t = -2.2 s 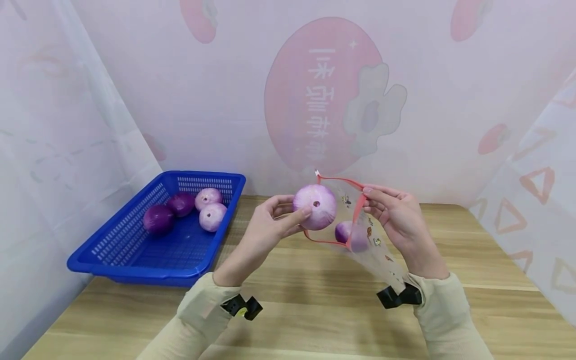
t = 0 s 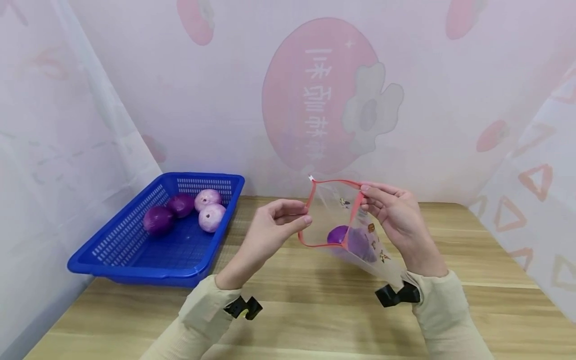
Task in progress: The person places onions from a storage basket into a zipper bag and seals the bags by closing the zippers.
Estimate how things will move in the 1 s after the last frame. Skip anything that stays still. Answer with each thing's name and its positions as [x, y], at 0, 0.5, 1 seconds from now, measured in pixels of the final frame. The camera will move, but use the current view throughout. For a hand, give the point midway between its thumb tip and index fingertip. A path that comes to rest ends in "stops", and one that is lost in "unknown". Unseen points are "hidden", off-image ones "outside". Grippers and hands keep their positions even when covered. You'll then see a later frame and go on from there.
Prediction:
left hand: [301, 213] [288, 208] [264, 192]

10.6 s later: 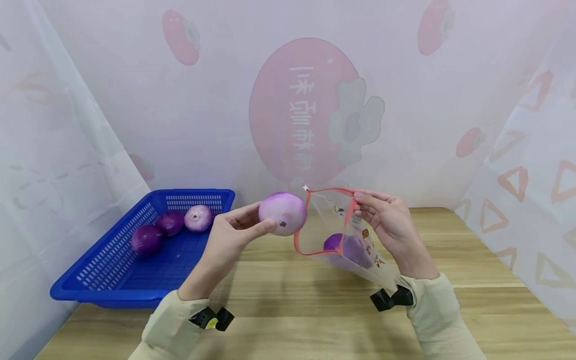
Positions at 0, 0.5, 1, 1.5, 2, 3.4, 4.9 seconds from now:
pale purple onion: [283, 213] [296, 219] [298, 221] [301, 226] [304, 230] [317, 244] [325, 234]
left hand: [263, 213] [279, 218] [284, 220] [288, 223] [292, 228] [278, 223] [141, 204]

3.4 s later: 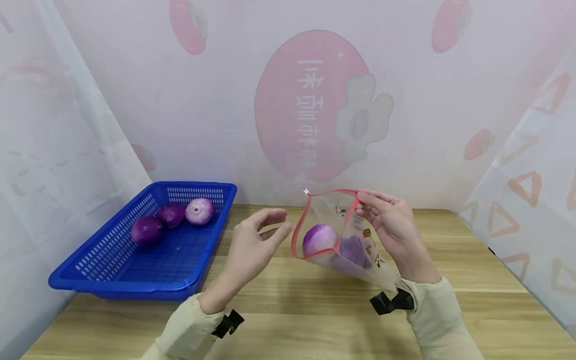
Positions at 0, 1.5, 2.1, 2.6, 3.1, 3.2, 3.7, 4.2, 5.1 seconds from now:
pale purple onion: [320, 243] [330, 233] stops
purple onion with pale end: [148, 231] [148, 231] [148, 231] [148, 231] [148, 231] [146, 230] [180, 229] [179, 232] [189, 231]
left hand: [282, 220] [142, 196] [148, 195] unknown
right hand: [350, 193] [362, 187] stops

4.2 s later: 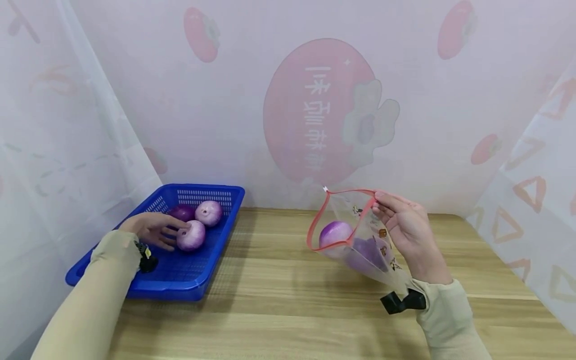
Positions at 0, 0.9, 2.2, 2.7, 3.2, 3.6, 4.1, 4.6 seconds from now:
purple onion with pale end: [190, 235] [200, 234] [202, 237] [208, 237] [208, 236] [208, 236] [209, 234] [200, 215]
left hand: [176, 226] [187, 226] [190, 233] [189, 232] [193, 229] [198, 230] [200, 229] [187, 213]

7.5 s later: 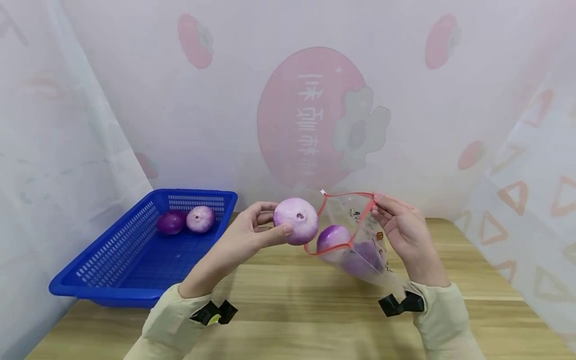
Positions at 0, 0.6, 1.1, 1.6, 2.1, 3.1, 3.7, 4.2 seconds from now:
pale purple onion: hidden [335, 240] [337, 241] [337, 245] [338, 252] [338, 260] stops
purple onion with pale end: hidden [303, 225] [308, 230] [311, 232] [316, 237] [321, 243] stops

